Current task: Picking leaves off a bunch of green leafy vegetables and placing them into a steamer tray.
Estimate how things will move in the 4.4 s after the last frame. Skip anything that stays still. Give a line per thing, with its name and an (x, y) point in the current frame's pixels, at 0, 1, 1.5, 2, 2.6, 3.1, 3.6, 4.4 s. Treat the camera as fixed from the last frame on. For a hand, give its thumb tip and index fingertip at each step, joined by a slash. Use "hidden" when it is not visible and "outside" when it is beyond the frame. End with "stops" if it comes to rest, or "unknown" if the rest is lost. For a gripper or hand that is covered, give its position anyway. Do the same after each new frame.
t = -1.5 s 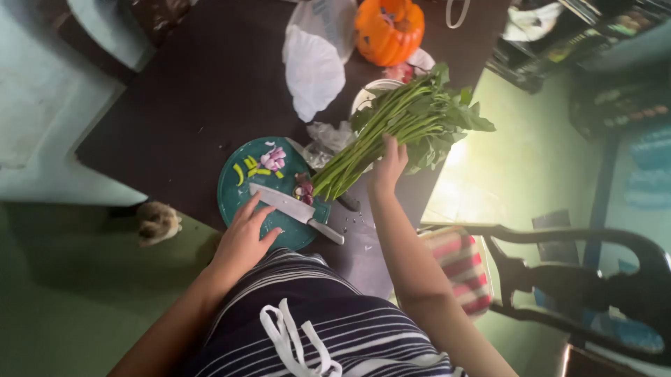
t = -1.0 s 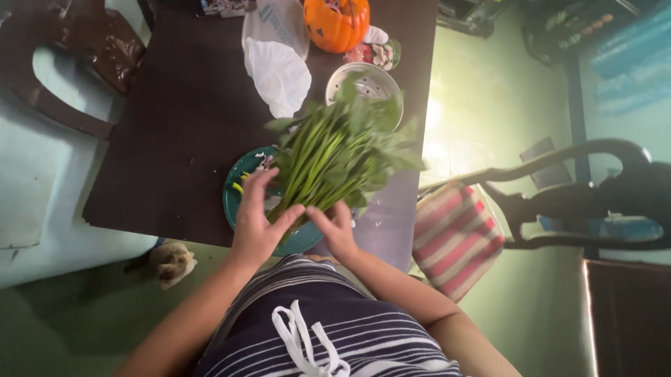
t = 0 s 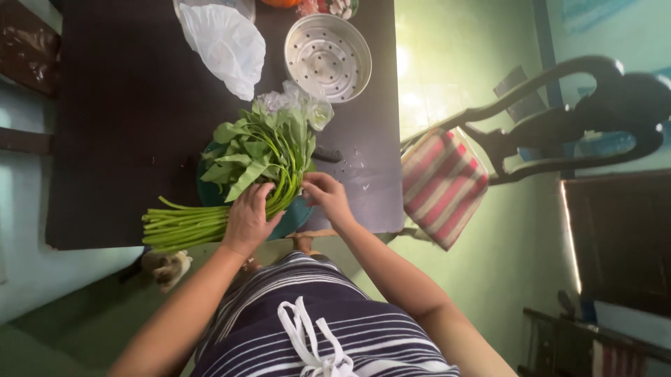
bunch of leafy greens: (255, 170) (260, 177) (251, 186) (250, 185) (241, 182) stops
green leaf: hidden (337, 221) (289, 217) (307, 225) (330, 235) (326, 228) (315, 199) (345, 147)
left hand: (281, 212)/(271, 183) (285, 219)/(274, 197) (292, 204)/(292, 201) (296, 215)/(289, 206) (304, 215)/(299, 205) (308, 216)/(304, 204) (300, 202)/(298, 197) (300, 211)/(293, 196)
right hand: (307, 184)/(305, 179) (310, 201)/(307, 192) (318, 198)/(313, 202) (301, 204)/(298, 191) (317, 207)/(308, 201) (316, 199)/(309, 196) (305, 200)/(308, 192) (326, 112)/(324, 117)

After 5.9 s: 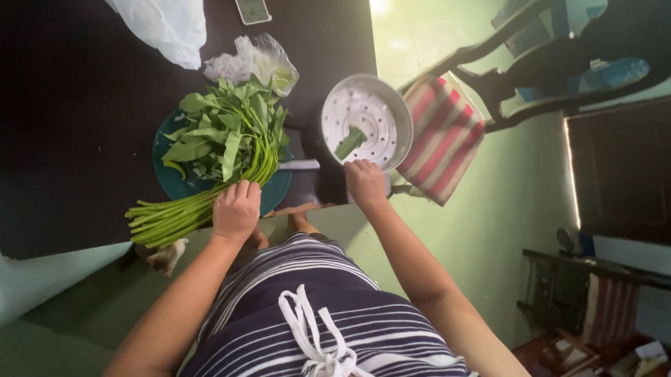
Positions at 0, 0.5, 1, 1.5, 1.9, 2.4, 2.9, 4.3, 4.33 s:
bunch of leafy greens: (222, 149) (229, 148) (227, 146) (222, 150) (217, 148) (215, 140) (221, 137) (214, 132) (214, 132)
perforated metal steamer tray: (366, 124) (373, 61) (352, 72) (339, 65) stops
left hand: (258, 191)/(253, 193) (256, 188)/(255, 188) (262, 192)/(260, 189) (246, 203)/(224, 187) (267, 186)/(258, 177) (266, 180)/(258, 173) (265, 172)/(257, 171) (253, 164)/(242, 154) (251, 164)/(238, 154)
right hand: (349, 170)/(348, 171) (364, 118)/(356, 114) (346, 127)/(339, 125) (279, 172)/(280, 171) (271, 177)/(272, 169) (274, 167)/(272, 165) (275, 159)/(273, 161) stops

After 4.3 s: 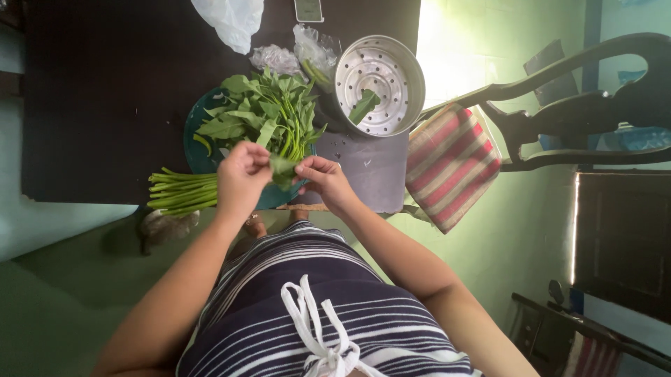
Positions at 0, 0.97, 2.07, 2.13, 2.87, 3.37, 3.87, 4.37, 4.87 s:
green leaf: (283, 171) (303, 157) (351, 97) stops
green leaf: hidden hidden hidden hidden hidden (331, 156) (326, 126) (317, 118) (323, 118)
green leaf: hidden hidden hidden hidden hidden (279, 203) (280, 200) (285, 199) (294, 204)
left hand: (276, 166)/(266, 155) (289, 194)/(282, 178) (287, 156)/(281, 153) (287, 159)/(280, 152) (284, 199)/(280, 206) (284, 165)/(294, 152) (296, 174)/(294, 169) (297, 174)/(298, 168) (299, 177)/(299, 163)
right hand: (301, 168)/(299, 170) (304, 175)/(298, 172) (328, 155)/(325, 149) (324, 158)/(320, 151) (303, 165)/(298, 157) (310, 162)/(308, 159) (309, 158)/(300, 157) (306, 151)/(298, 153) (314, 139)/(305, 139)

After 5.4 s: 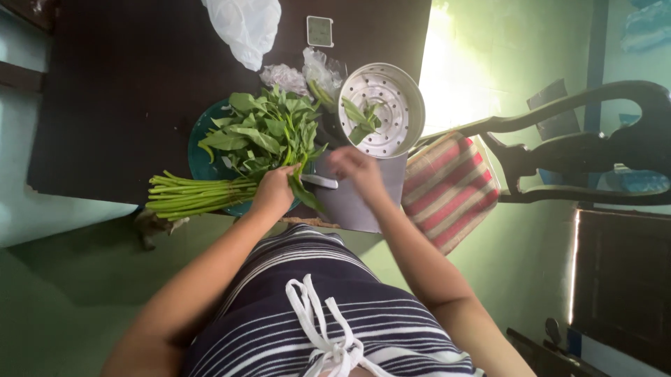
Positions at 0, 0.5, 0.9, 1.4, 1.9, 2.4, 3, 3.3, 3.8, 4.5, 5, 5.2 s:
bunch of leafy greens: (254, 145) (254, 145) (254, 145) (254, 145) (257, 147) (258, 149) (267, 139) (275, 146) (289, 146) (287, 146) (274, 149) (268, 151)
green leaf: (305, 194) (319, 187) (305, 195) (299, 170) (369, 110) (375, 115) (375, 115) (375, 115) hidden hidden hidden hidden
left hand: (290, 183)/(299, 164) (296, 176)/(300, 174) (300, 182)/(301, 178) (300, 183)/(303, 176) (288, 190)/(293, 174) (281, 189)/(288, 172) (278, 184)/(274, 171) (284, 190)/(282, 176) (302, 201)/(305, 193) (300, 192)/(303, 186) (292, 201)/(292, 196) (299, 186)/(290, 182)
right hand: (336, 158)/(333, 157) (324, 179)/(321, 180) (309, 182)/(305, 170) (301, 169)/(300, 169) (360, 127)/(355, 132) (330, 183)/(325, 175) (295, 183)/(290, 170) (306, 196)/(307, 187) (315, 211)/(318, 203) (304, 194)/(308, 191) (307, 189)/(307, 198) (332, 175)/(329, 179)

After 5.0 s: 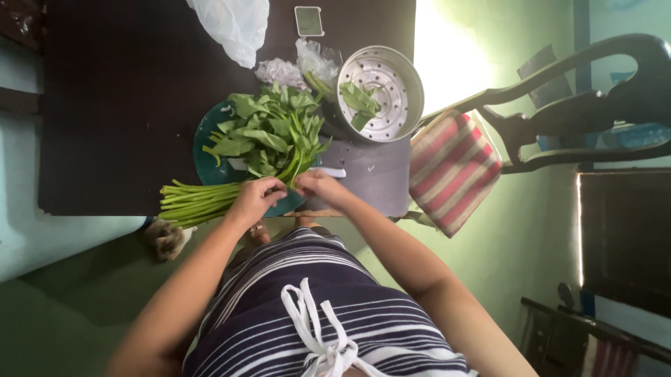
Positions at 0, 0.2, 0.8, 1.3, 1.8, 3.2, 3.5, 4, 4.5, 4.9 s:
bunch of leafy greens: (260, 145) (251, 148) (213, 162) (213, 162) (213, 162) (219, 150) (224, 150) (238, 144) (258, 134) (258, 134)
long green leaf: hidden hidden (213, 114) (264, 125) (280, 125) (369, 69) stops
leafy green sprig: hidden hidden hidden hidden hidden hidden hidden hidden (296, 168) (310, 168)
left hand: (285, 195)/(285, 190) (288, 180)/(279, 177) (262, 143)/(264, 142) (270, 169)/(271, 164) (272, 176)/(277, 167) (260, 167)/(254, 164) (259, 169)/(252, 160) (277, 178)/(270, 170) (274, 189)/(280, 181) (285, 185)/(285, 177)
right hand: (300, 182)/(301, 191) (323, 165)/(321, 170) (310, 194)/(308, 188) (321, 130)/(312, 125) (290, 176)/(281, 166) (356, 123)/(351, 123) (331, 148)/(327, 135) (300, 167)/(294, 160) (296, 178)/(290, 170) (314, 175)/(303, 167)

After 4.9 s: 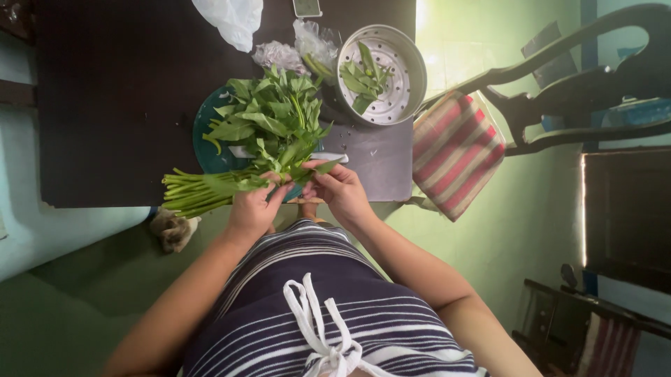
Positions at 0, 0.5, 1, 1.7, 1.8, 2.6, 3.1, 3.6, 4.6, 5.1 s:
leafy green sprig: (315, 170) (326, 166) (323, 151) (329, 194) (325, 182) (383, 97) stops
left hand: (289, 186)/(288, 177) (301, 185)/(299, 180) (306, 180)/(303, 173) (309, 190)/(314, 180) (311, 183)/(312, 177) (278, 161)/(280, 157) (279, 163)/(282, 158) (278, 161)/(283, 163) (273, 163)/(275, 159) (272, 171)/(286, 153)
right hand: (317, 174)/(306, 167) (322, 174)/(320, 157) (322, 180)/(319, 160) (327, 164)/(326, 168) (325, 157)/(325, 162) (291, 163)/(285, 150) (285, 151)/(281, 150) (283, 147)/(281, 154) (346, 120)/(339, 117) (290, 166)/(280, 156)

